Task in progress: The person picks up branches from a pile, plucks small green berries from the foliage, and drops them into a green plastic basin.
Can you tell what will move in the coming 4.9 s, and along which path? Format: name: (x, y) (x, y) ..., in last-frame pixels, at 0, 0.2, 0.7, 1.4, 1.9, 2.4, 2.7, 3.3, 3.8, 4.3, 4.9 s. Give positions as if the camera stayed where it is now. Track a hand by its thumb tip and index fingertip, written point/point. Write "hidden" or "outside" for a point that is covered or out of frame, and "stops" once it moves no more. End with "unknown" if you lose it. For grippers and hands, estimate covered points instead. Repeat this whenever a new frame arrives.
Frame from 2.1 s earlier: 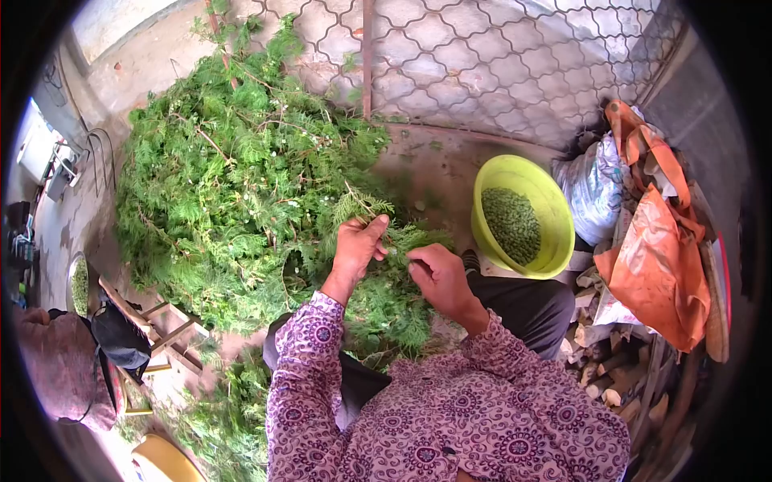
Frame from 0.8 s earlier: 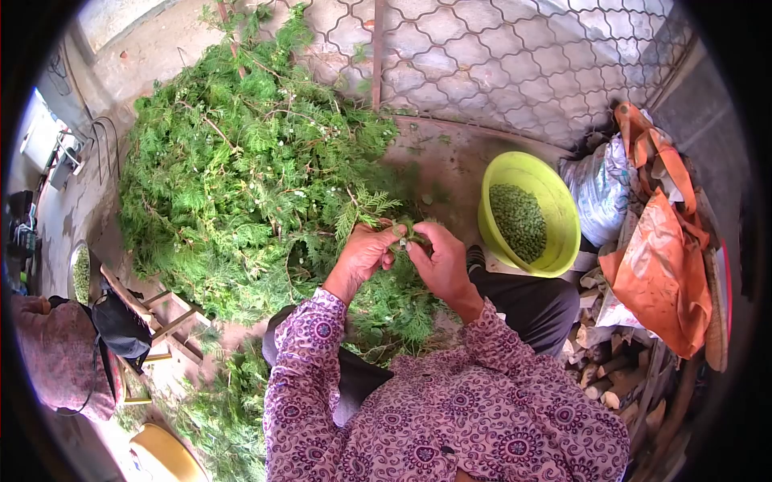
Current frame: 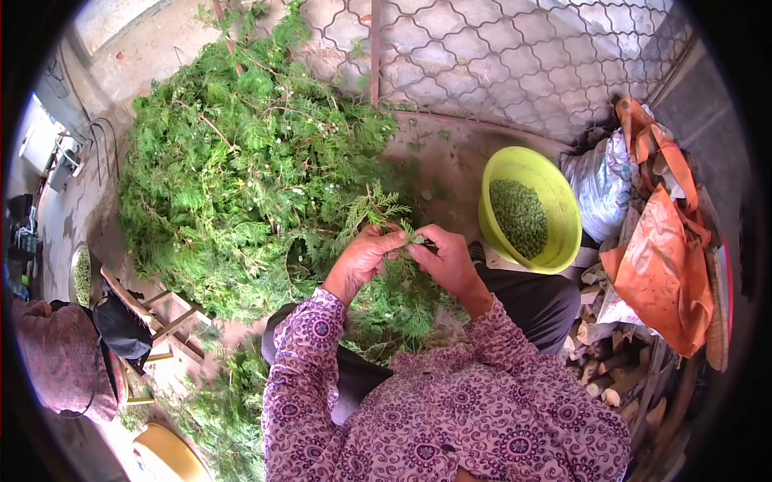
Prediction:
large green cypress branch: (386, 222) (392, 228) (394, 235) (394, 238) (395, 239) (390, 231) (383, 226) (388, 223) (386, 221) (382, 222) (397, 228)
left hand: (405, 234)/(403, 237) (409, 241)/(407, 241) (413, 248)/(409, 242) (410, 243)/(406, 240) (413, 249)/(408, 246) (386, 215)/(384, 222) (376, 209)/(377, 216) (389, 215)/(393, 213) (401, 234)/(400, 230) (402, 228)/(404, 228) (396, 243)/(397, 242)
right hand: (413, 247)/(418, 243) (419, 250)/(422, 256) (426, 251)/(422, 251) (443, 247)/(442, 240) (420, 258)/(424, 257) (460, 235)/(456, 230) (427, 252)/(424, 251) (410, 249)/(416, 263) (425, 251)/(422, 264) (414, 250)/(414, 253) (504, 224)/(502, 215)

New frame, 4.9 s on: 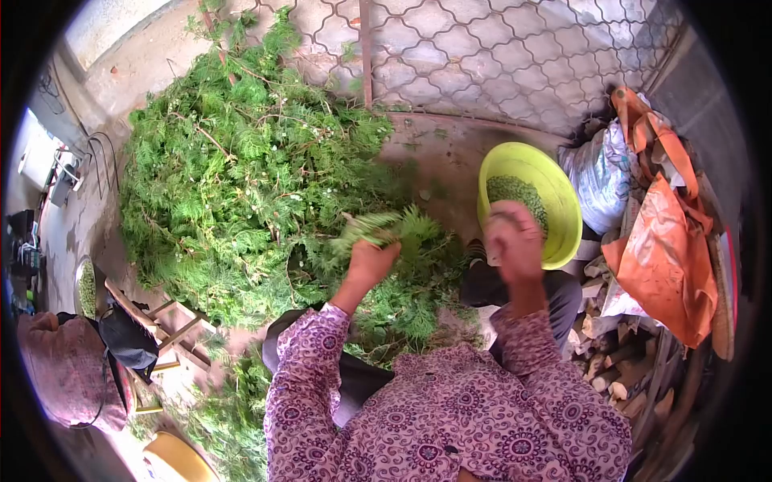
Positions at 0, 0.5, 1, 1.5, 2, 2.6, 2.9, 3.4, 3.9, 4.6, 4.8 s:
large green cypress branch: (393, 230) (386, 259) (403, 242) (415, 249) (413, 249) (415, 260) (413, 268) (413, 261) (387, 233) (431, 153) (163, 308)
left hand: (393, 245)/(394, 244) (385, 263)/(384, 254) (412, 273)/(402, 249) (405, 241)/(405, 236) (408, 253)/(413, 248) (416, 271)/(418, 274) (418, 279)/(419, 281) (417, 267)/(421, 270) (374, 221)/(377, 220) (401, 268)/(397, 255) (402, 269)/(401, 253)
right hand: (499, 223)/(497, 214) (454, 261)/(450, 252) (426, 269)/(422, 262) (402, 296)/(401, 272) (425, 251)/(428, 232) (417, 264)/(419, 250) (421, 267)/(420, 261) (463, 235)/(457, 225) (482, 239)/(479, 246) (408, 178)/(409, 179) (301, 292)/(281, 252)

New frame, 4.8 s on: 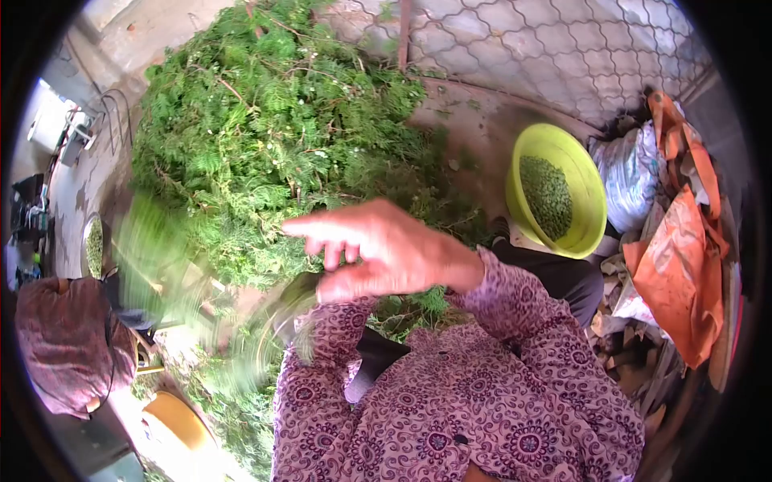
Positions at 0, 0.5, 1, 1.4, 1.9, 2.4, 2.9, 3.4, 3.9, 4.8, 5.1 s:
small cypress sprig with berries: hidden hidden hidden hidden (476, 267) (475, 222) (465, 184) (452, 166) (461, 168) (450, 185) (454, 184)
left hand: (431, 239)/(431, 221) (404, 228)/(395, 215) (410, 234)/(401, 223) (408, 241)/(401, 228) (413, 237)/(407, 226) (465, 214)/(460, 201) (458, 169)/(459, 167) (439, 157)/(439, 156) (447, 158)/(448, 162) (441, 170)/(443, 177) (448, 172)/(449, 182)
right hand: (335, 257)/(314, 209) (474, 241)/(475, 239) (466, 255)/(465, 259) (466, 275)/(472, 262) (480, 271)/(483, 266) (491, 240)/(486, 231) (481, 187)/(469, 169) (495, 161)/(489, 153) (468, 176)/(477, 161) (486, 164)/(479, 156) (457, 192)/(462, 176)

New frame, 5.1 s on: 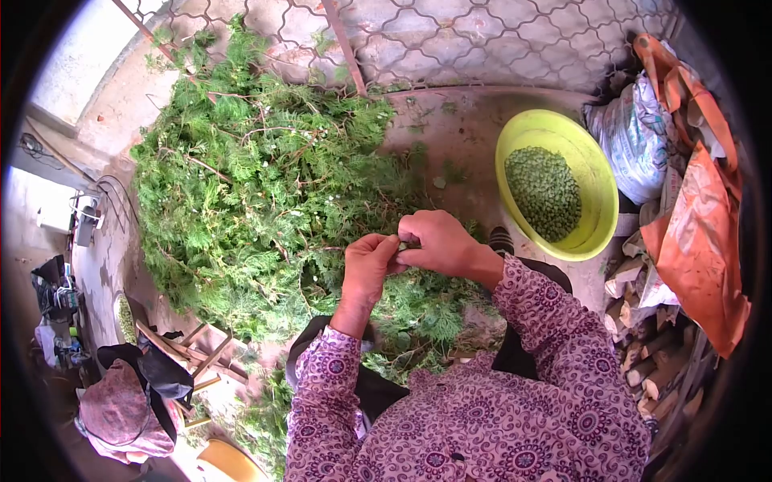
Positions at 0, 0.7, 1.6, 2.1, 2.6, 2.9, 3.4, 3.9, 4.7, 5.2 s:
small cypress sprig with berries: (402, 247) (397, 250) (403, 255) (392, 248) (397, 252) (392, 250) (390, 241) (394, 236) (413, 261) (416, 262)
left hand: (393, 235)/(397, 243) (378, 236)/(386, 240) (392, 250)/(396, 246) (377, 243)/(381, 244) (387, 247)/(390, 247) (378, 246)/(381, 247) (370, 243)/(371, 239) (381, 250)/(383, 243) (398, 270)/(400, 268) (402, 271)/(405, 267)
right hand: (405, 257)/(409, 236) (429, 210)/(419, 210) (414, 255)/(413, 248) (413, 251)/(408, 246) (400, 256)/(403, 245) (417, 264)/(416, 259) (414, 232)/(412, 232) (405, 237)/(403, 238) (413, 231)/(409, 234) (413, 247)/(407, 248)

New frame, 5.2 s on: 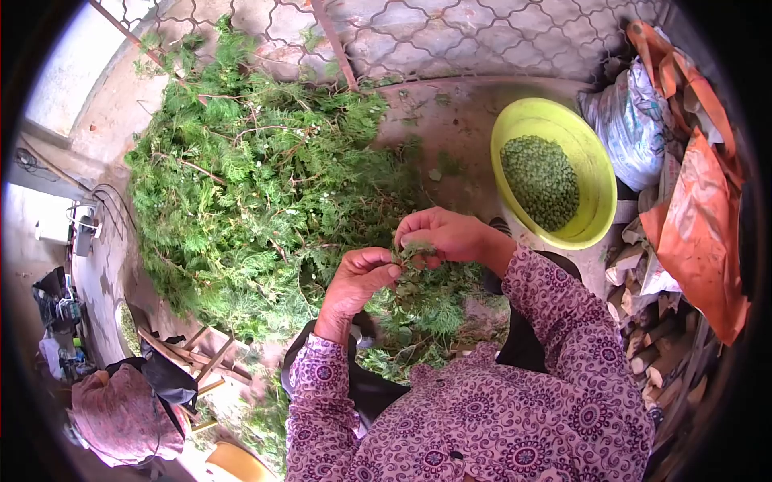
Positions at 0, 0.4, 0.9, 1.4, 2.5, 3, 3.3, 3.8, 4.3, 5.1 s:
small cypress sprig with berries: (411, 258) (419, 259) (416, 237) (419, 226) (408, 242) (377, 231) (389, 231) (397, 248) (390, 235) (385, 241)
left hand: (397, 267)/(401, 263) (408, 264)/(409, 260) (401, 250)/(403, 239) (410, 238)/(412, 230) (390, 261)/(393, 251) (363, 253)/(363, 240) (375, 249)/(376, 242) (382, 267)/(382, 249) (384, 250)/(382, 244) (376, 236)/(375, 238)
right hand: (408, 243)/(402, 244) (419, 244)/(420, 241) (532, 151)/(532, 142) (424, 250)/(425, 242) (413, 263)/(412, 260) (415, 229)/(413, 234) (402, 245)/(404, 251) (417, 257)/(408, 252) (400, 250)/(405, 252) (399, 255)/(400, 245)

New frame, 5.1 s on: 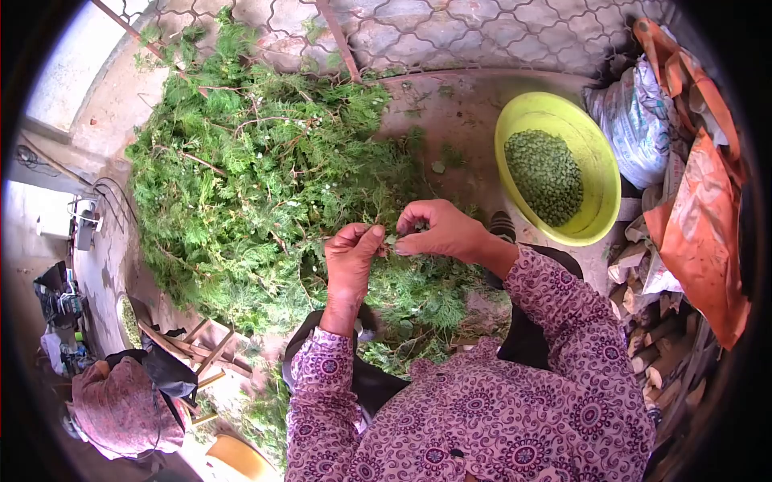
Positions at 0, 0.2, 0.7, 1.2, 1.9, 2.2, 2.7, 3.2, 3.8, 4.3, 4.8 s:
small cypress sprig with berries: (387, 234) (389, 229) (393, 228) (375, 224) (373, 226) (375, 219) (383, 224) (373, 219) (384, 223) (380, 223) (388, 225)
left hand: (378, 229)/(377, 231) (382, 230)/(381, 229) (389, 235)/(388, 235) (363, 224)/(364, 226) (366, 230)/(368, 226) (362, 228)/(364, 224) (375, 235)/(371, 229) (373, 233)/(372, 232) (378, 240)/(379, 237) (369, 231)/(368, 228) (381, 232)/(382, 231)
right hand: (401, 248)/(402, 238) (397, 251)/(401, 242) (400, 247)/(404, 244) (406, 239)/(405, 241) (412, 235)/(408, 243) (405, 238)/(403, 244) (400, 240)/(400, 243) (409, 230)/(407, 230) (404, 247)/(405, 248) (391, 252)/(397, 251) (399, 254)/(398, 257)

